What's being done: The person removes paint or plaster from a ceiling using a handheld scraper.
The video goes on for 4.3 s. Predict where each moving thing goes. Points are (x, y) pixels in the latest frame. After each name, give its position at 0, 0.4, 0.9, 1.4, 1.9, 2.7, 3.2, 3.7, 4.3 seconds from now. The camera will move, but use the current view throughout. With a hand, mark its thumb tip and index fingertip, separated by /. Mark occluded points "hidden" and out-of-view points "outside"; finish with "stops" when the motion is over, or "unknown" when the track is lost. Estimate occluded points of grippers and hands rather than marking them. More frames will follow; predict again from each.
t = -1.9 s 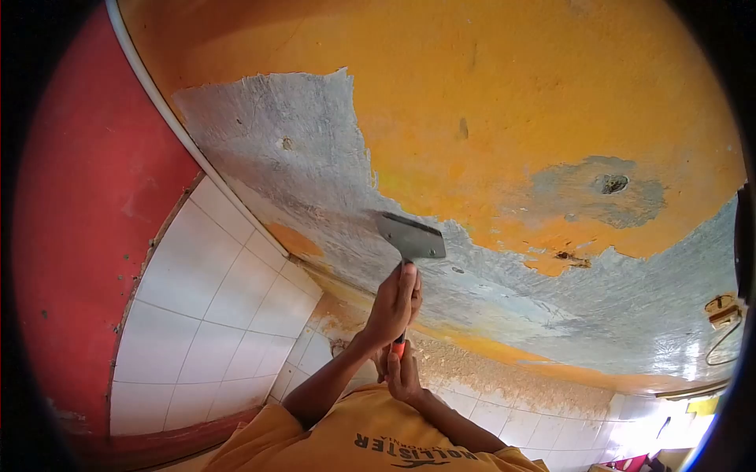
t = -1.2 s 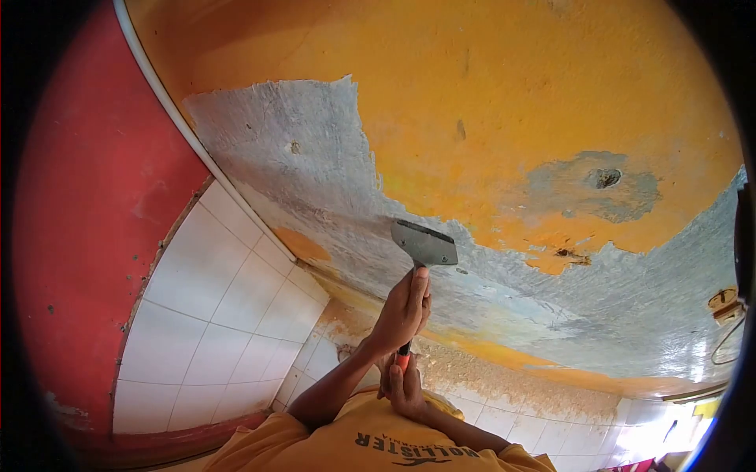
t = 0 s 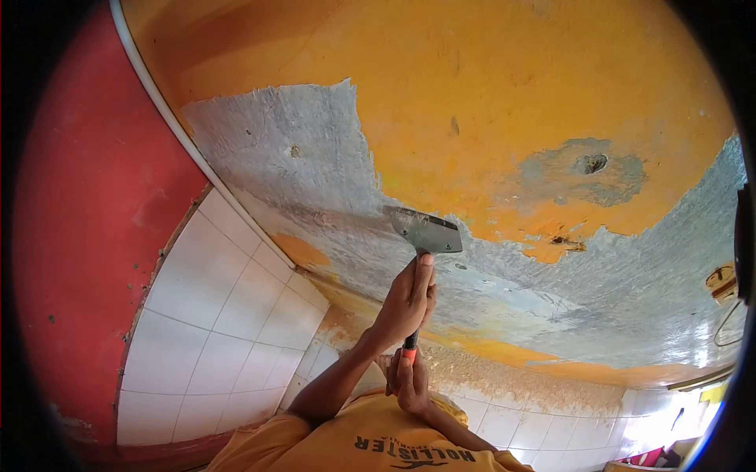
metal scraper with black and orange handle: (428, 235) (426, 242) (431, 234) (426, 236) (413, 240) (407, 236) (420, 229) (430, 230) (403, 219)
left hand: (426, 258)/(428, 286) (428, 264)/(430, 287) (430, 251)/(434, 284) (428, 254)/(433, 284) (417, 255)/(421, 282) (406, 252)/(414, 282) (421, 252)/(422, 285) (428, 250)/(430, 284) (398, 239)/(404, 272)
right hand: (404, 358)/(395, 364) (406, 359)/(397, 364) (409, 366)/(399, 373) (411, 361)/(404, 369) (401, 359)/(395, 366) (391, 357)/(385, 366) (396, 362)/(384, 374) (400, 362)/(386, 373) (386, 348)/(375, 365)

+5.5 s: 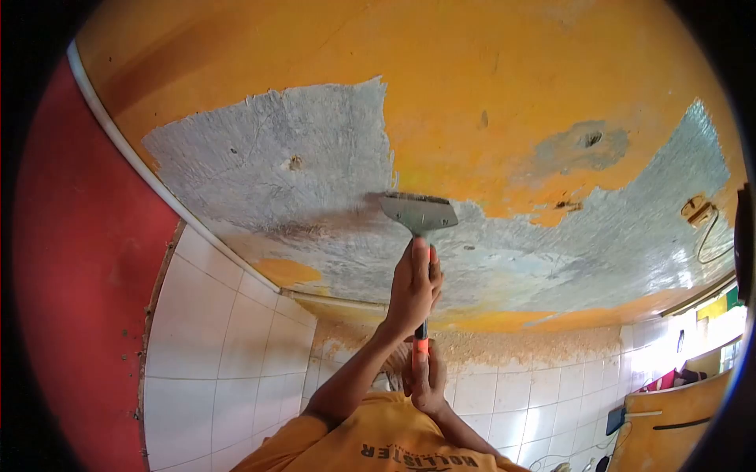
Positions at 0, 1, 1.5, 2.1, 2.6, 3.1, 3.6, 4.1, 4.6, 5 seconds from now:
metal scraper with black and orange handle: (419, 216) (406, 223) (409, 213) (407, 215) (427, 212) (434, 215) (433, 230) (437, 220) stops
left hand: (420, 244)/(433, 264) (405, 243)/(420, 266) (407, 234)/(423, 260) (408, 232)/(423, 259) (428, 229)/(439, 258) (436, 231)/(444, 262) (435, 244)/(445, 267) (442, 234)/(452, 264) (447, 227)/(459, 258) (453, 230)/(461, 261)
right hand: (420, 352)/(406, 343) (412, 355)/(400, 348) (414, 355)/(397, 348) (415, 352)/(401, 344) (427, 354)/(411, 344) (435, 354)/(419, 347) (437, 358)/(422, 351) (443, 357)/(431, 352) (452, 356)/(441, 352) (450, 353)/(441, 350)

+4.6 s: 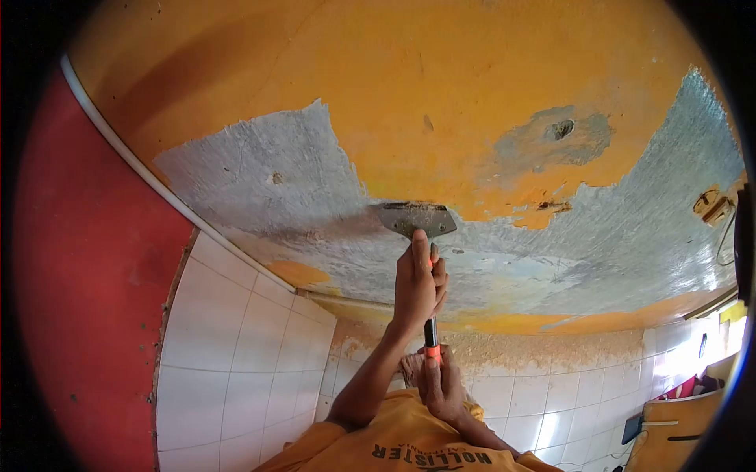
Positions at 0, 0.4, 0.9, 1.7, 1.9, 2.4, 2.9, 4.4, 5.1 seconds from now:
metal scraper with black and orange handle: (418, 219) (422, 223) (422, 217) (396, 213) (392, 227) (380, 220) (372, 209) (380, 216) (384, 217)
left hand: (416, 233)/(434, 264) (423, 236)/(436, 267) (423, 231)/(437, 264) (392, 224)/(408, 258) (387, 235)/(401, 265) (376, 233)/(389, 263) (366, 223)/(378, 255) (377, 226)/(390, 259) (381, 222)/(396, 255)
right hand: (432, 360)/(424, 355) (433, 357)/(427, 354) (433, 359)/(425, 357) (406, 356)/(398, 355) (398, 353)/(391, 351) (383, 353)/(376, 349) (372, 349)/(362, 348) (390, 348)/(380, 349) (393, 347)/(384, 344)

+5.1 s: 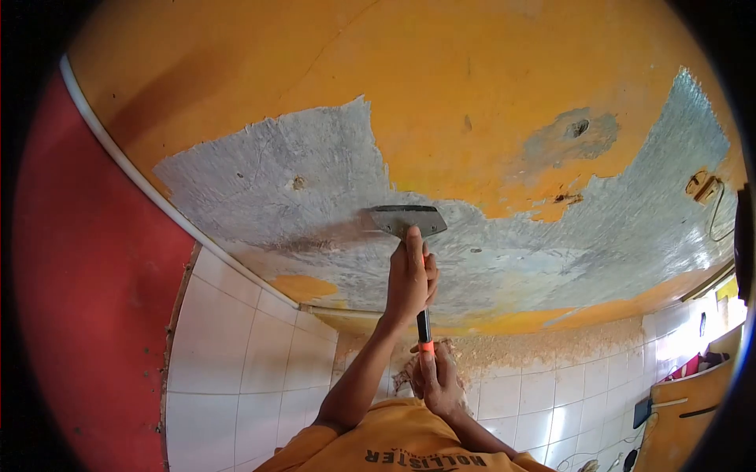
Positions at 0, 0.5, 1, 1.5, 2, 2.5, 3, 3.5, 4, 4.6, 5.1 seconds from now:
metal scraper with black and orange handle: (410, 219) (420, 220) (431, 208) (432, 221) (435, 213) (439, 206) (436, 223) (434, 209) (430, 205) (427, 209) (422, 222)
left hand: (412, 223)/(426, 256) (424, 228)/(433, 259) (436, 217)/(445, 255) (438, 228)/(451, 259) (444, 222)/(453, 254) (446, 211)/(458, 242) (442, 222)/(452, 251) (439, 218)/(451, 249) (435, 210)/(449, 243) (430, 212)/(444, 245) (428, 226)/(441, 255)
right hand: (425, 349)/(414, 348) (434, 356)/(423, 352) (449, 355)/(431, 354) (456, 356)/(441, 352) (455, 356)/(438, 354) (465, 351)/(443, 353) (460, 352)/(439, 356) (452, 358)/(435, 357) (449, 356)/(432, 350) (450, 358)/(438, 346) (438, 360)/(430, 347)

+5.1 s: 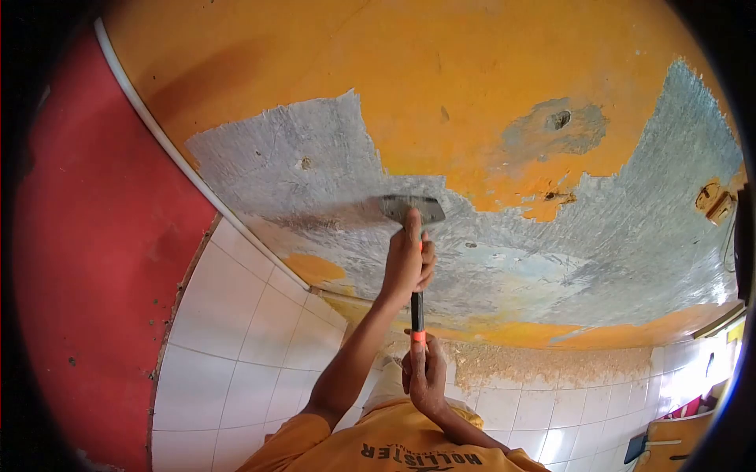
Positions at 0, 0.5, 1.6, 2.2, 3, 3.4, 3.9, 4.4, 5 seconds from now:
metal scraper with black and orange handle: (412, 208) (414, 189) (416, 202) (414, 201) (411, 187) (406, 195) (405, 226) (365, 221) (391, 193)
left hand: (413, 209)/(428, 240) (414, 191)/(429, 227) (419, 197)/(430, 233) (417, 198)/(430, 233) (411, 186)/(425, 224) (405, 199)/(416, 230) (375, 303)/(395, 296) (362, 359)/(375, 353) (355, 322)/(366, 337)
right hand: (414, 343)/(411, 331) (422, 338)/(419, 324) (424, 337)/(418, 322) (426, 335)/(418, 317) (417, 336)/(417, 312) (408, 331)/(402, 319) (388, 283)/(379, 281) (375, 262)/(351, 272) (377, 205)/(365, 222)

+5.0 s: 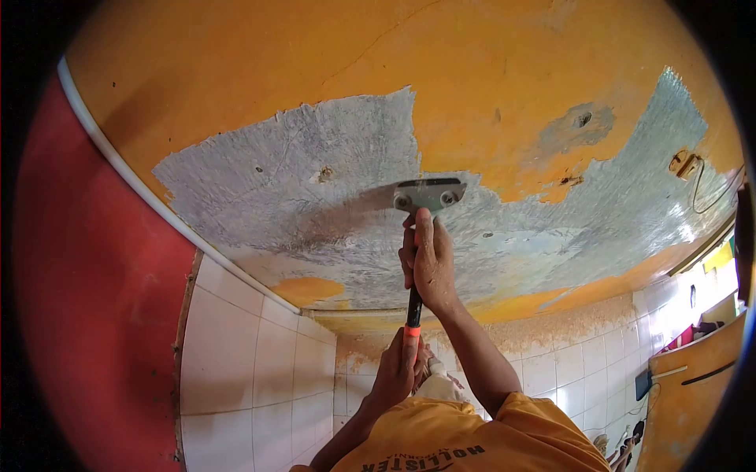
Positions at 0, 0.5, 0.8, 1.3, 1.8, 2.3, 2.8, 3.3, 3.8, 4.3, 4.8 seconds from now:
metal scraper with black and orange handle: (428, 197) (429, 193) (425, 204) (400, 206) (400, 178) (391, 190) (387, 197) (422, 212) (447, 184) (448, 190) (446, 206)
left hand: (412, 337)/(421, 348) (409, 338)/(416, 350) (406, 340)/(414, 352) (393, 335)/(401, 352) (387, 332)/(393, 346) (394, 335)/(403, 348) (393, 339)/(402, 351) (405, 338)/(408, 351) (427, 331)/(428, 343) (431, 328)/(432, 344) (438, 335)/(445, 353)
right hand: (426, 212)/(406, 231) (429, 206)/(405, 233) (425, 210)/(405, 239) (400, 215)/(384, 243) (400, 189)/(384, 229) (391, 200)/(378, 237) (386, 205)/(377, 245) (423, 218)/(406, 255) (455, 189)/(433, 236) (457, 198)/(440, 248) (454, 209)/(442, 258)

